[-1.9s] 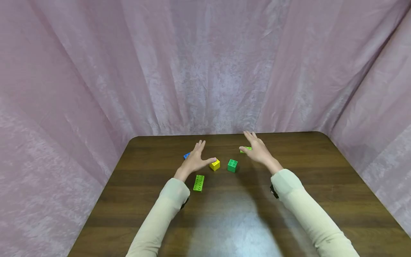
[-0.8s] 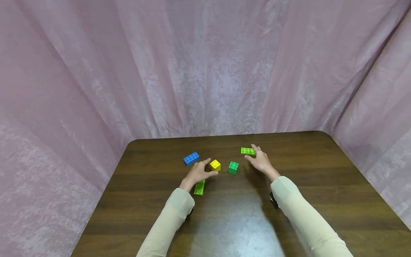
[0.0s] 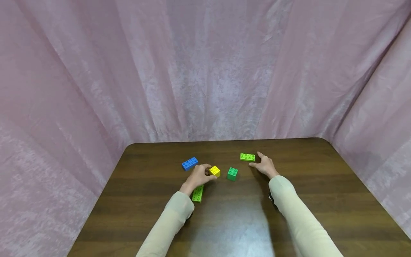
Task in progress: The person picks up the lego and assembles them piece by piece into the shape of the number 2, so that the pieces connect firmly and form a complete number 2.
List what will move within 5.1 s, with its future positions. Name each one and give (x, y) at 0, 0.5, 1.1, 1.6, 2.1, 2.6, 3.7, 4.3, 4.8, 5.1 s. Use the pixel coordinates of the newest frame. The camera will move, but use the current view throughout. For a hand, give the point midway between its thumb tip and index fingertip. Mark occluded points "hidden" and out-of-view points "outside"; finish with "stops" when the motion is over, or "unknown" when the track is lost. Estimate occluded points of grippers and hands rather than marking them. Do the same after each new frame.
yellow square lego brick: (215, 172) (215, 172) (215, 172) (212, 167) (207, 161) (207, 158) (205, 164) (203, 166) stops
lime green flat lego plate: (248, 157) (248, 157) (248, 157) (250, 156) (251, 151) (247, 148) (243, 152) (244, 156) (242, 160) (242, 160)
left hand: (212, 171) (213, 172) (212, 173) (209, 167) (204, 161) (205, 158) (202, 163) (199, 166) (198, 167) (198, 169)
right hand: (250, 157) (251, 156) (249, 157) (252, 157) (253, 153) (249, 150) (244, 153) (245, 158) (242, 162) (242, 162)

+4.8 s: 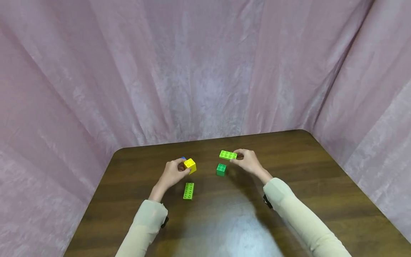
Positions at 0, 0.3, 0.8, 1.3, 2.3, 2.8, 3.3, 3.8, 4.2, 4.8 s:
yellow square lego brick: (190, 166) (189, 167) (188, 168) (191, 170) (200, 182) (205, 190) (206, 194) (208, 197) (210, 198) (212, 198)
lime green flat lego plate: (228, 155) (228, 155) (223, 160) (222, 168) (217, 189) (217, 196) (217, 198) (218, 201) stops
left hand: (187, 166) (187, 167) (185, 168) (188, 170) (197, 183) (202, 191) (203, 196) (206, 198) (207, 198) (210, 198)
right hand: (229, 157) (229, 157) (225, 163) (225, 170) (219, 190) (219, 197) (219, 198) (220, 202) stops

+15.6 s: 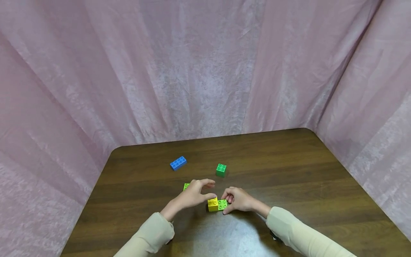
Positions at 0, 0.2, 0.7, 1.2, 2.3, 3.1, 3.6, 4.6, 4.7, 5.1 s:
left hand: (214, 189) (211, 184) (202, 175) (188, 166) (175, 160) stops

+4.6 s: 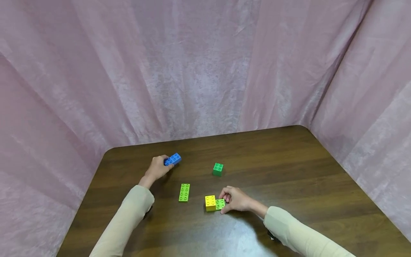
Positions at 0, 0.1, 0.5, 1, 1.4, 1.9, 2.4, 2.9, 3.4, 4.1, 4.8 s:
blue rectangular lego brick: (172, 160) (173, 161) (174, 161) (183, 163) (196, 170) (207, 182) (212, 189) (214, 192) (215, 197) stops
left hand: (170, 161) (170, 162) (171, 162) (181, 164) (193, 171) (204, 183) (209, 189) (210, 193) (212, 196) stops

